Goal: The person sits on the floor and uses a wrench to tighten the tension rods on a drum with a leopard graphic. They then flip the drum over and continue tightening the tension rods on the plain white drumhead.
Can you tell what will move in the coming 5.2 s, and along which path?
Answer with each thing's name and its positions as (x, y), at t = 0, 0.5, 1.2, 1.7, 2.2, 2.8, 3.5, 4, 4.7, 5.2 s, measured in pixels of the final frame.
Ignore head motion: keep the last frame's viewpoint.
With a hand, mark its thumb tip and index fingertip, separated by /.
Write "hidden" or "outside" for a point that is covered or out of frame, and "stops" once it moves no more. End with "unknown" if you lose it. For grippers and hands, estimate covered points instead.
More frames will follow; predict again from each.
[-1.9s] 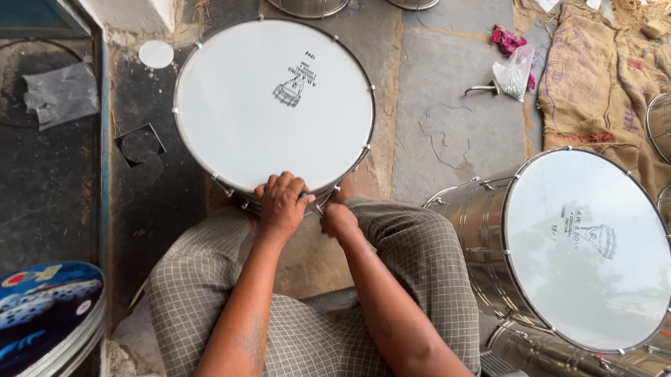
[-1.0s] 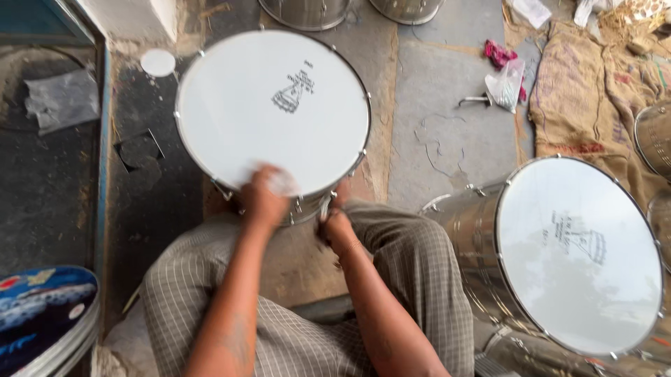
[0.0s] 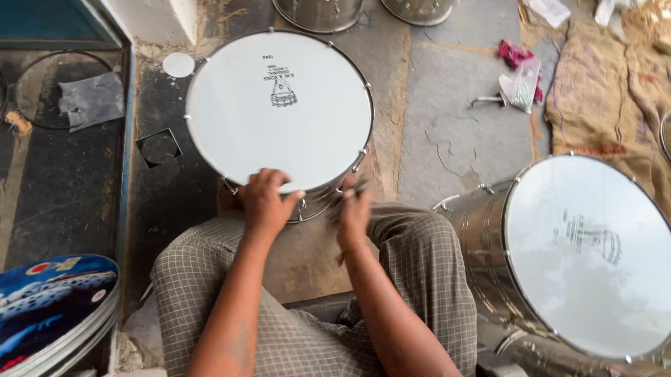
small metal wrench: (348, 197) (300, 222) (298, 227) (314, 221) (298, 229) (298, 230) (298, 233) (309, 219) (299, 217) (302, 228)
left hand: (299, 192)/(284, 185) (312, 195)/(302, 187) (311, 194)/(300, 189) (313, 194)/(302, 189) (342, 166)/(324, 138) (350, 173)/(333, 141) (349, 173)/(334, 140) (340, 160)/(326, 133) (313, 196)/(296, 188) (313, 197)/(296, 189)
right hand: (349, 191)/(352, 189) (291, 223)/(289, 219) (288, 223)/(283, 224) (313, 221)/(314, 228) (306, 210)/(305, 214) (306, 209)/(307, 216) (302, 209)/(307, 216) (305, 217)/(303, 218) (289, 211)/(288, 212) (304, 225)/(300, 226)

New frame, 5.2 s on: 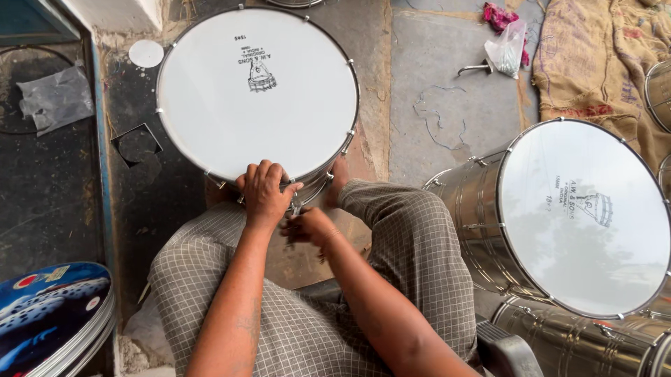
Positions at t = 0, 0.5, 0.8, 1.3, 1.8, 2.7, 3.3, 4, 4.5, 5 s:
small metal wrench: (294, 218) (299, 209) (311, 211) (305, 214) (299, 218) (306, 207) (298, 213) hidden hidden (302, 204)
right hand: (295, 215)/(291, 216) (291, 209)/(290, 212) (306, 218)/(307, 214) (273, 205)/(273, 203) (295, 214)/(293, 214) (302, 209)/(300, 214) (297, 208)/(291, 209) (272, 204)/(271, 201) (270, 206)/(272, 205) (300, 208)/(300, 210)

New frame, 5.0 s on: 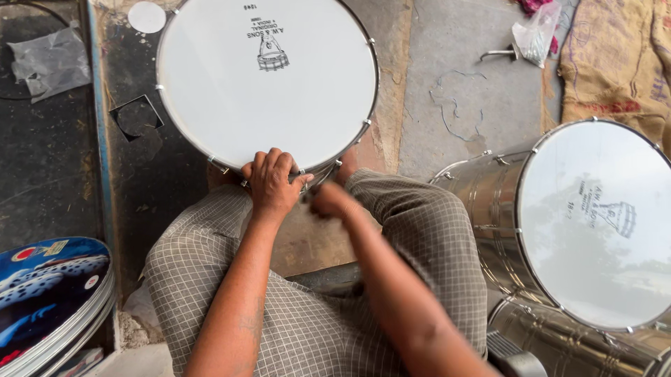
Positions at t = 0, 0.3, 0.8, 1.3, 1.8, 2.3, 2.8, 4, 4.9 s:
small metal wrench: (309, 195) (317, 200) (313, 203) (309, 206) (332, 178) (382, 142) (293, 210) (290, 203) (291, 202)
left hand: (311, 179)/(292, 172) (311, 178)/(291, 170) (312, 177)/(293, 169) (313, 178)/(293, 169) (201, 136)/(194, 143) (274, 169)/(258, 176) (304, 177)/(286, 171) stops
right hand: (308, 198)/(307, 200) (312, 204)/(312, 203) (292, 194)/(287, 194) (307, 205)/(307, 207) (340, 155)/(340, 159) (374, 142)/(375, 140) (292, 212)/(290, 210) (278, 204)/(275, 200) (282, 203)/(280, 200)

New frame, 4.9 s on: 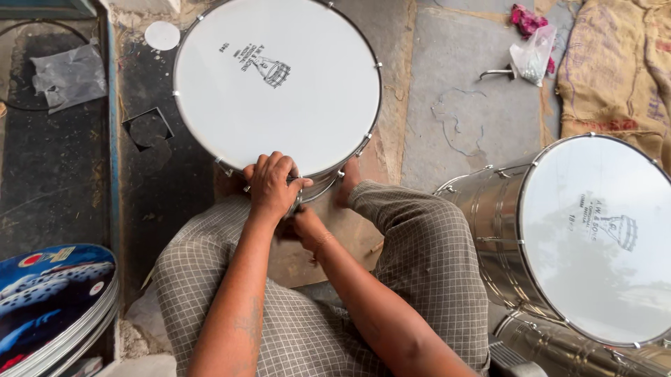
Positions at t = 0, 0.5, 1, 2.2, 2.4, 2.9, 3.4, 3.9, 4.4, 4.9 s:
small metal wrench: (296, 209) (313, 195) (299, 197) (315, 196) (318, 207) (318, 203) (319, 198) (346, 188) (356, 171) (342, 186)
left hand: (313, 181)/(292, 175) (314, 180)/(293, 173) (314, 179)/(294, 174) (316, 180)/(295, 173) (315, 178)/(295, 173) (316, 179)/(296, 173) (317, 179)/(297, 174) (291, 164)/(253, 125) (230, 154)/(227, 162) (311, 184)/(292, 170)
right hand: (287, 210)/(285, 208) (322, 199)/(325, 206) (280, 196)/(278, 194) (316, 198)/(317, 203) (310, 210)/(312, 216) (278, 193)/(283, 189) (320, 196)/(323, 201) (350, 177)/(346, 175) (360, 146)/(358, 149) (340, 185)/(344, 180)

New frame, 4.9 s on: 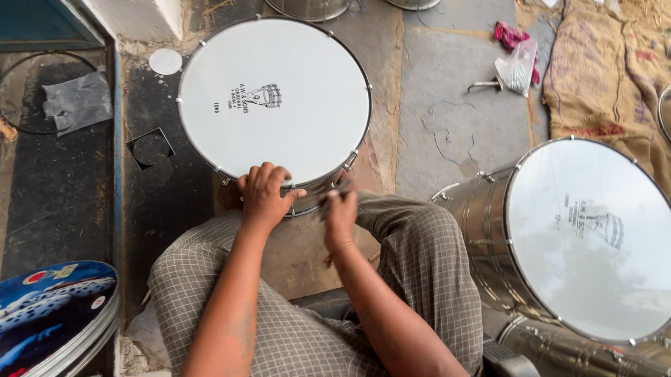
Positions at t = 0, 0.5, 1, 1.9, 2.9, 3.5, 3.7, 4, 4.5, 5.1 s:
small metal wrench: (333, 195) (289, 217) (291, 211) hidden (305, 207) (306, 207) (306, 207) (293, 220) (306, 207) hidden
right hand: (332, 193)/(335, 189) (274, 216)/(281, 212) (274, 211)/(274, 209) (274, 211)/(275, 204) (309, 219)/(309, 210) (278, 205)/(278, 206) (306, 220)/(305, 213) (293, 225)/(291, 221) (303, 207)/(304, 210) (272, 205)/(271, 202)

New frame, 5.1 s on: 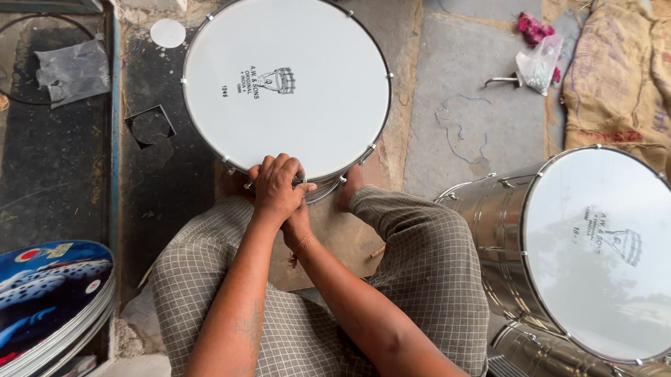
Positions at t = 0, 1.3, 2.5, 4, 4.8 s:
steel drum with white printed head: (286, 88) (288, 90) (288, 85) (288, 85) (262, 93)
small metal wrench: hidden (311, 217) hidden (339, 208) (368, 137)
left hand: (316, 188)/(300, 178) (319, 187)/(301, 177) (318, 186)/(302, 175) (324, 189)/(303, 137) (245, 169)/(238, 173)
right hand: (278, 198)/(277, 195) (306, 220)/(307, 219) (282, 197)/(280, 196) (337, 208)/(337, 197) (363, 137)/(368, 131)

